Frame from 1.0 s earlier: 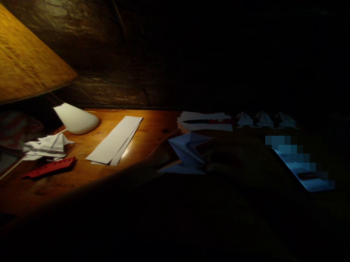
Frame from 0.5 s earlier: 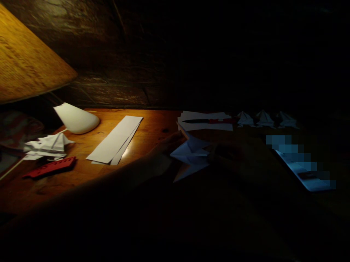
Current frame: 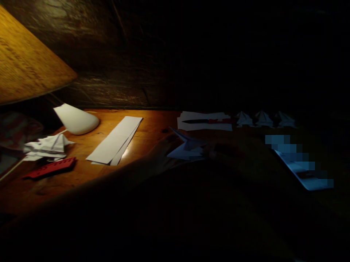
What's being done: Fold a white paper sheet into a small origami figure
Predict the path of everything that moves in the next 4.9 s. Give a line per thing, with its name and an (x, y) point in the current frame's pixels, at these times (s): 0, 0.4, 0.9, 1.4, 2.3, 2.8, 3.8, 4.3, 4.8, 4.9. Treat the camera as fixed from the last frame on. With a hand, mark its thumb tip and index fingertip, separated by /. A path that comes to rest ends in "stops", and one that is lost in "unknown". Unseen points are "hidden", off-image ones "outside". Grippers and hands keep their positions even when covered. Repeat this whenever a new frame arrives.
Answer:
folded white origami paper: (187, 148) (196, 156) (211, 174) (209, 154) (204, 145) (211, 160) (211, 164) (207, 166) (202, 161) (203, 161)
left hand: (184, 140)/(187, 137) (190, 148)/(192, 140) (201, 170)/(201, 157) (196, 153)/(189, 149) (197, 174)/(210, 169) (198, 182)/(214, 157) (199, 204)/(214, 159) (203, 210)/(214, 158) (201, 188)/(205, 164) (198, 176)/(202, 166)
right hand: (206, 155)/(206, 157) (207, 157)/(205, 154) (205, 153)/(206, 153) (220, 137)/(206, 147) (222, 147)/(213, 146) (217, 149)/(209, 149) (211, 154)/(202, 138) (200, 173)/(202, 140) (206, 170)/(203, 142) (208, 170)/(202, 146)

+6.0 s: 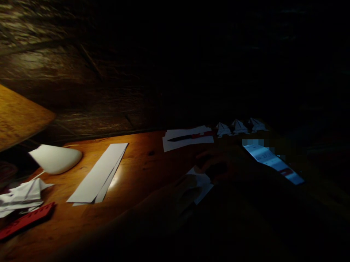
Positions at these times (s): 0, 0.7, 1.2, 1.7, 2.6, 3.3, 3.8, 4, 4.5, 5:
left hand: (192, 214)/(209, 190) (197, 234)/(206, 208) (196, 229)/(203, 208) (195, 228)/(202, 208) (197, 228)/(204, 207) (196, 230)/(205, 204) (195, 229)/(204, 204) (195, 230)/(205, 205) (195, 245)/(206, 206) (196, 245)/(206, 206)
right hand: (211, 184)/(200, 173) (216, 189)/(202, 175) (216, 187)/(204, 176) (215, 186)/(204, 176) (213, 181)/(203, 176) (206, 180)/(205, 180) (202, 176)/(204, 175) (202, 176)/(205, 174) (202, 174)/(205, 172) (201, 171)/(207, 173)

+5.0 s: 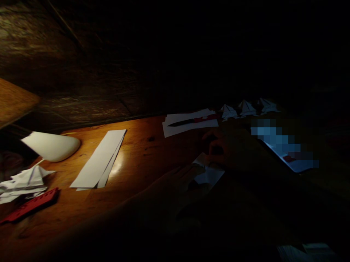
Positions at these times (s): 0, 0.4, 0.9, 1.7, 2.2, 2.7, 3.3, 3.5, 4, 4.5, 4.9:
left hand: (200, 225)/(211, 190) (201, 225)/(211, 190) (201, 224)/(212, 189) (200, 224)/(214, 188) (200, 224)/(213, 187) (202, 221)/(214, 188) (201, 210)/(209, 190) (201, 206)/(210, 188) (199, 205)/(211, 189) (201, 200)/(209, 184) (201, 205)/(208, 188)
right hand: (205, 156)/(211, 158) (205, 156)/(211, 158) (205, 156)/(211, 158) (205, 155)/(211, 157) (204, 156)/(211, 157) (204, 154)/(211, 155) (204, 152)/(207, 151) (204, 152)/(206, 148) (202, 150)/(203, 144) (202, 149)/(203, 143) (205, 148)/(203, 143)

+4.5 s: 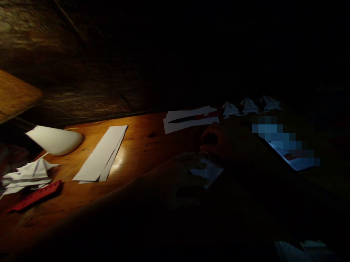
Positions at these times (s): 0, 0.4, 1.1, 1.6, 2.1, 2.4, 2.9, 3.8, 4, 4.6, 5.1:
left hand: (200, 196)/(208, 180) (200, 200)/(207, 184) (200, 192)/(208, 176) (199, 206)/(207, 183) (199, 204)/(208, 181) (200, 191)/(209, 176) (199, 193)/(208, 177) (198, 188)/(206, 172) (198, 189)/(206, 173) (198, 192)/(208, 175) (197, 201)/(209, 181)
right hand: (202, 146)/(204, 140) (206, 145)/(204, 140) (207, 153)/(203, 141) (206, 153)/(203, 142) (207, 153)/(203, 142) (207, 154)/(203, 143) (207, 155)/(202, 142) (209, 156)/(200, 142) (210, 154)/(201, 141) (209, 155)/(200, 139) (206, 154)/(200, 139)

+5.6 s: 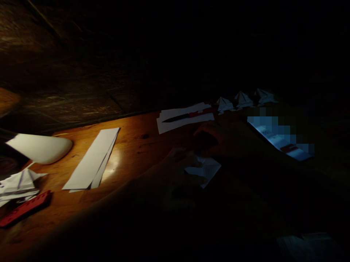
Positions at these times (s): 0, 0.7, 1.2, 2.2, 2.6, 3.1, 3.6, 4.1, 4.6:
folded white origami paper: (205, 169) (205, 168) (205, 169) (201, 167) (199, 163) (197, 161) (195, 161) (197, 157) (200, 161)
left hand: (196, 198)/(205, 179) (194, 204)/(204, 182) (193, 204)/(205, 182) (199, 201)/(201, 163) (186, 173)/(192, 163) (185, 167)/(193, 159) (183, 169)/(191, 165) (184, 176)/(196, 172) (183, 178)/(197, 174)
right hand: (203, 152)/(195, 138) (204, 149)/(193, 134) (204, 146)/(193, 133) (199, 158)/(193, 155) (204, 159)/(192, 156) (205, 161)/(193, 159) (210, 176)/(193, 159) (210, 172)/(203, 169) (204, 162)/(204, 164)

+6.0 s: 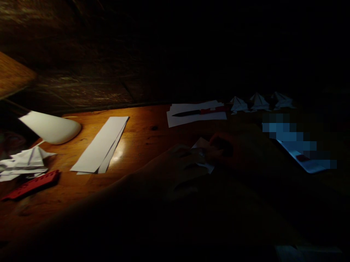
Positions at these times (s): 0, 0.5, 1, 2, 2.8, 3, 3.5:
right hand: (209, 156)/(209, 147) (212, 152)/(212, 144) (209, 157)/(212, 152) (215, 166)/(211, 171) (218, 170)/(212, 177) (219, 172)/(213, 179) (218, 174)/(213, 180)

